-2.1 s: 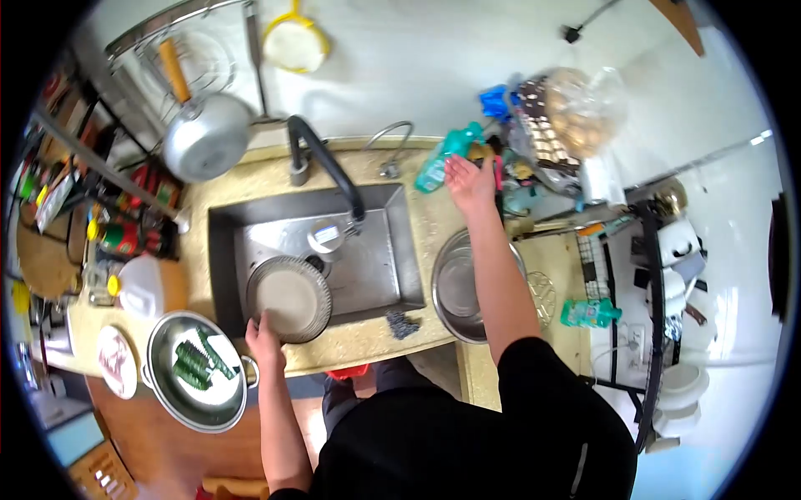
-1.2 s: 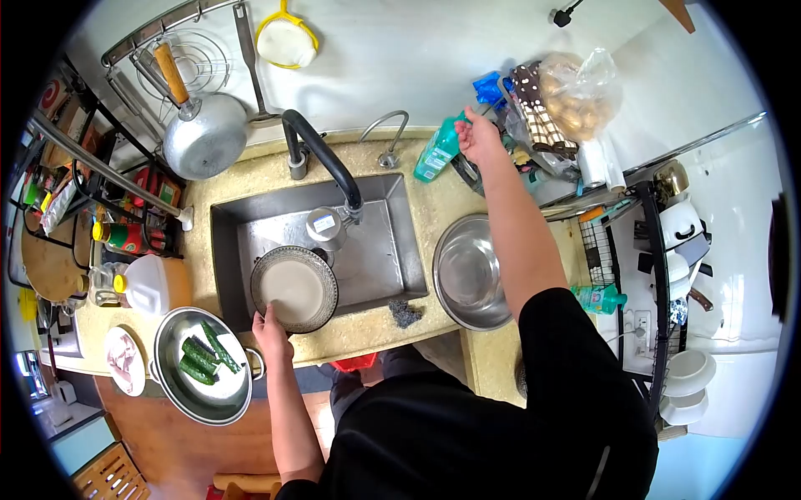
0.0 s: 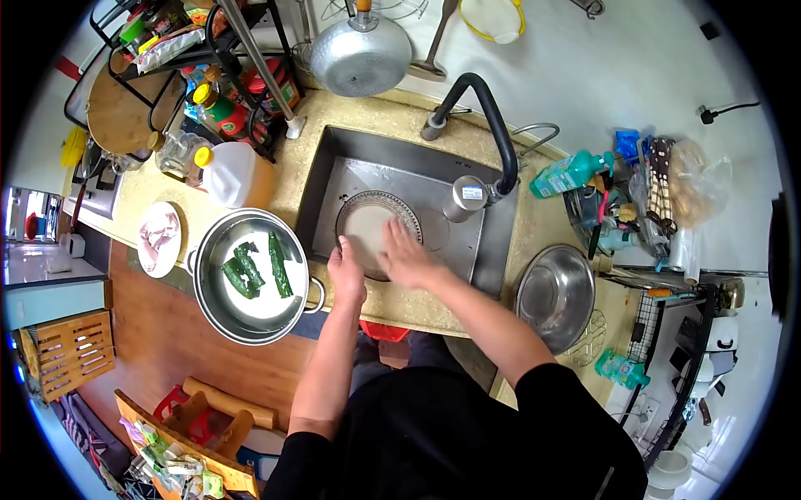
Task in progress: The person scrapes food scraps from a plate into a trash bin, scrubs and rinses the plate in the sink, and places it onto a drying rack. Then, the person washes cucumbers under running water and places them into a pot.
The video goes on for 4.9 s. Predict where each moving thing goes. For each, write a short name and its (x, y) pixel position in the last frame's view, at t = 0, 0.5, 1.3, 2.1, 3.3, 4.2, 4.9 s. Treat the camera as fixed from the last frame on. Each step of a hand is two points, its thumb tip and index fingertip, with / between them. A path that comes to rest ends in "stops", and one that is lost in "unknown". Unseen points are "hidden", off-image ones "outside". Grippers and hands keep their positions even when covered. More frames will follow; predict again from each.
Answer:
brown ceramic plate with cream inside: (378, 234) (374, 241) (391, 224) (391, 220) (397, 249) (409, 211) (425, 210)
left hand: (343, 239)/(356, 241) (335, 245)/(346, 244) (370, 217)/(383, 223) (368, 213)/(381, 216) (421, 229)/(410, 215) (381, 206)/(383, 214) (461, 217)/(458, 188)
right hand: (376, 254)/(380, 223) (390, 213)/(390, 201) (419, 219)/(417, 200) (411, 225)/(410, 207) (425, 244)/(422, 229) (424, 231)/(428, 212) (456, 212)/(455, 204)

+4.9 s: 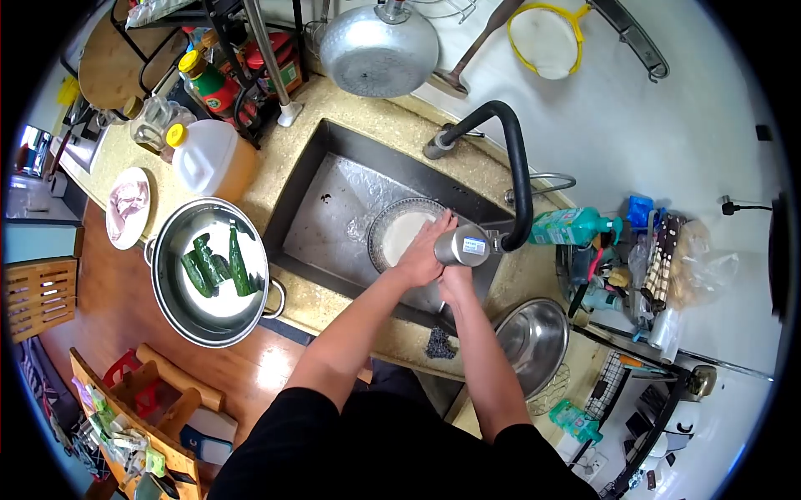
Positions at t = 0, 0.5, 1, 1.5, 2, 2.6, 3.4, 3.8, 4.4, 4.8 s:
brown ceramic plate with cream inside: (411, 236) (408, 238) (400, 247) (406, 233) (412, 238) (411, 225) (416, 226) (405, 244) (403, 231) (395, 242)
left hand: (448, 253)/(452, 221) (421, 236)/(416, 208) (381, 217)/(372, 214) (381, 217)/(384, 227) (386, 218)/(384, 231) (392, 232)/(391, 236) (397, 228)/(395, 234) (409, 241)/(397, 218) (406, 258)/(399, 240) (391, 248)/(381, 235)
right hand: (443, 245)/(444, 235) (438, 241)/(444, 231) (423, 219)/(419, 203) (427, 229)/(432, 205) (431, 244)/(448, 226) (426, 255)/(437, 241) (440, 239)/(446, 222) (419, 240)/(432, 218) (387, 237)/(399, 213) (404, 233)/(406, 214)

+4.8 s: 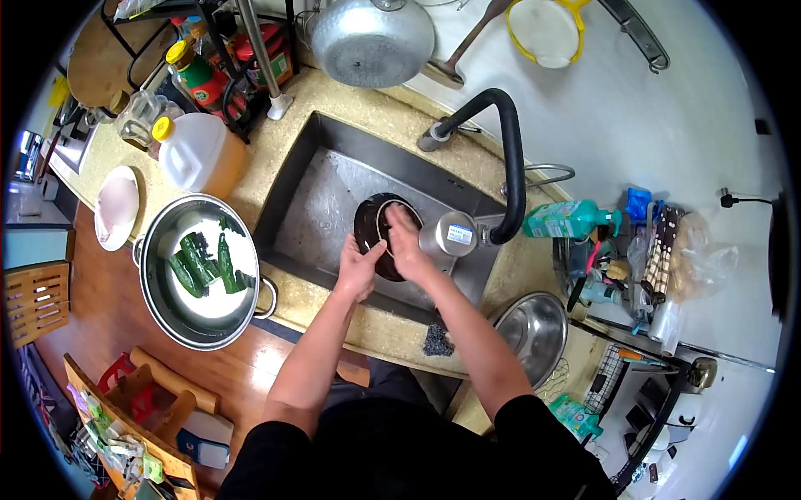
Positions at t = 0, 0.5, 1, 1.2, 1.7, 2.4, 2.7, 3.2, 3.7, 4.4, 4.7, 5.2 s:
brown ceramic plate with cream inside: (389, 236) (391, 238) (402, 242) (409, 236) (427, 231) (394, 247) (388, 244) (374, 232) (361, 237) (401, 246) (413, 229) (408, 236)
left hand: (386, 243)/(376, 230) (388, 246)/(379, 228) (377, 226)/(380, 219) (378, 199)/(385, 206) (391, 217)/(393, 218) (381, 246)/(378, 236) (388, 261)/(383, 247) (372, 251)/(364, 237) (366, 253)/(356, 241) (391, 260)/(388, 242) (383, 218)/(380, 216) (386, 201)/(389, 196)
right hand: (399, 227)/(400, 208) (385, 219)/(386, 200) (447, 225)/(437, 222) (440, 240)/(440, 232) (434, 243)/(448, 229) (414, 207)/(421, 202) (379, 213)/(375, 205) (417, 202)/(417, 203) (412, 203)/(402, 212) (413, 222)/(415, 214) (440, 235)/(447, 225) (413, 254)/(420, 243)

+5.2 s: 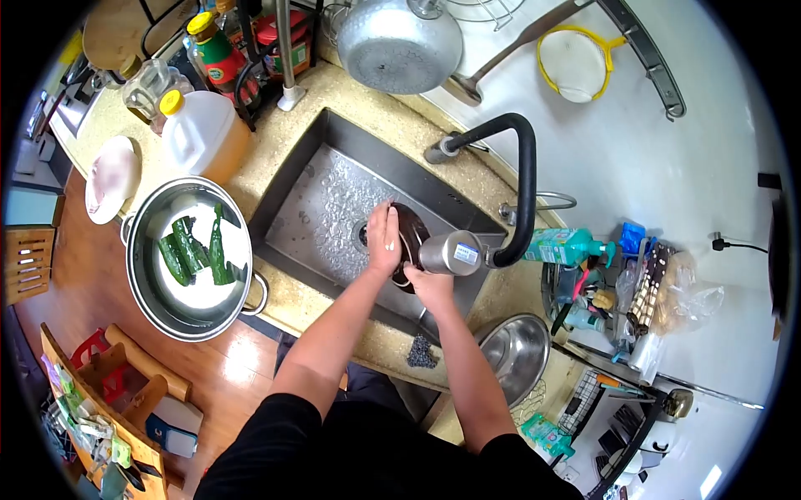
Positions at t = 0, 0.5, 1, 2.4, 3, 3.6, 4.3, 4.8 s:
brown ceramic plate with cream inside: (405, 246) (404, 250) (416, 232) (401, 241) (412, 225) (401, 239) (375, 241) (392, 239)
left hand: (388, 209)/(391, 203) (406, 218)/(403, 206) (377, 237)/(372, 236) (371, 220)/(371, 229) (390, 243)/(391, 251) (373, 224)/(371, 232) (409, 230)/(396, 205) (390, 244)/(381, 213)
right hand: (409, 265)/(417, 255) (398, 258)/(413, 245) (439, 242)/(446, 239) (426, 248)/(437, 231) (415, 254)/(432, 245) (430, 251)/(437, 238) (423, 237)/(406, 241) (429, 241)/(417, 239)

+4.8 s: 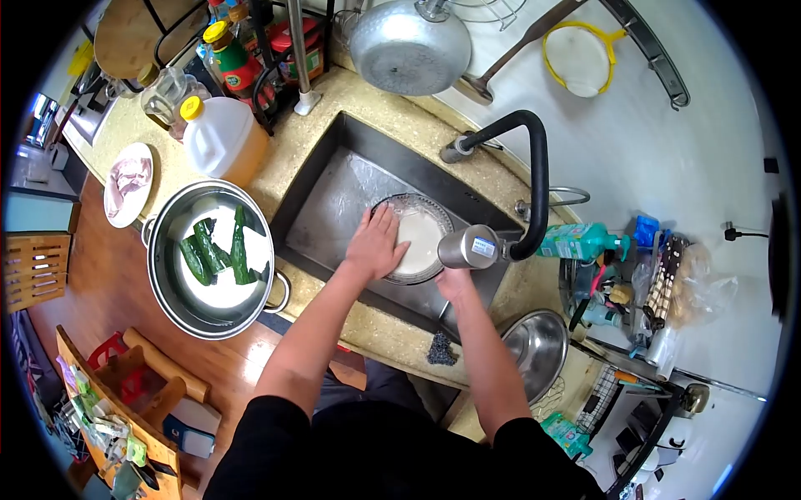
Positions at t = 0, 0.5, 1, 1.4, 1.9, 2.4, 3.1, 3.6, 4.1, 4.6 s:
brown ceramic plate with cream inside: (411, 237) (418, 234) (407, 239) (416, 242) (409, 256) (422, 236) (432, 228) (417, 257) (405, 235) (415, 233)
left hand: (408, 243)/(399, 212) (407, 267)/(407, 242) (423, 276)/(429, 260) (411, 262)/(405, 242) (406, 260)/(401, 239) (391, 206)/(394, 205) (409, 225)/(394, 219) (411, 260)/(410, 239) (391, 243)/(385, 229) (394, 212)/(417, 217)
right hand: (447, 239)/(435, 237) (461, 236)/(451, 234) (444, 220)/(436, 220) (402, 234)/(413, 212) (428, 209)/(426, 211) (452, 246)/(447, 236) (446, 243)/(454, 230) (425, 208)/(429, 214) (438, 236)/(438, 232) (424, 265)/(425, 248)

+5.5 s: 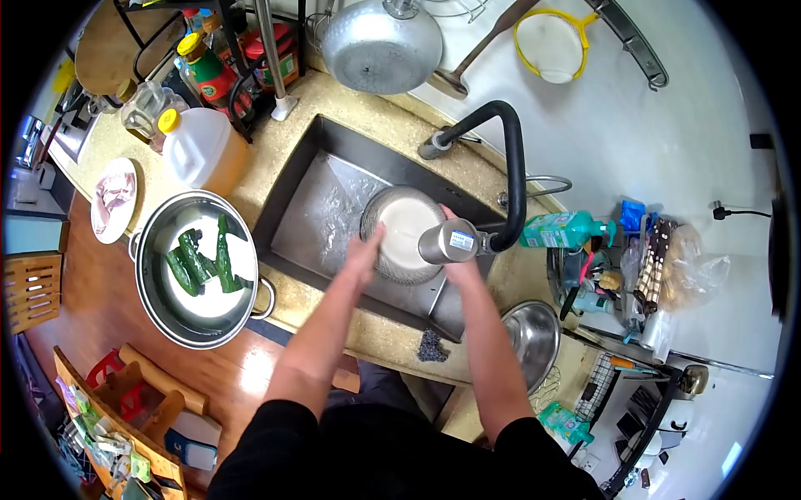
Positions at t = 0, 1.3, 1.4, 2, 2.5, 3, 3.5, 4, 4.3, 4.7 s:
brown ceramic plate with cream inside: (404, 234) (398, 247) (393, 244) (391, 241) (398, 240) (386, 235) (403, 248) (336, 232) (330, 246) (320, 256)
left hand: (387, 228)/(381, 237) (375, 226)/(363, 226) (387, 216)/(361, 198) (389, 249)/(382, 219) (389, 256)/(384, 226) (402, 270)/(402, 251) (395, 257)/(388, 244) (329, 251)/(315, 245) (322, 264)/(305, 256) (303, 277)/(288, 263)
right hand: (427, 240)/(437, 210) (429, 251)/(425, 244) (421, 247)/(414, 240) (425, 237)/(415, 233) (428, 237)/(423, 231) (418, 216)/(419, 208) (435, 198)/(427, 211) (468, 145)/(470, 148) (464, 218)/(454, 211) (414, 325)/(430, 298)

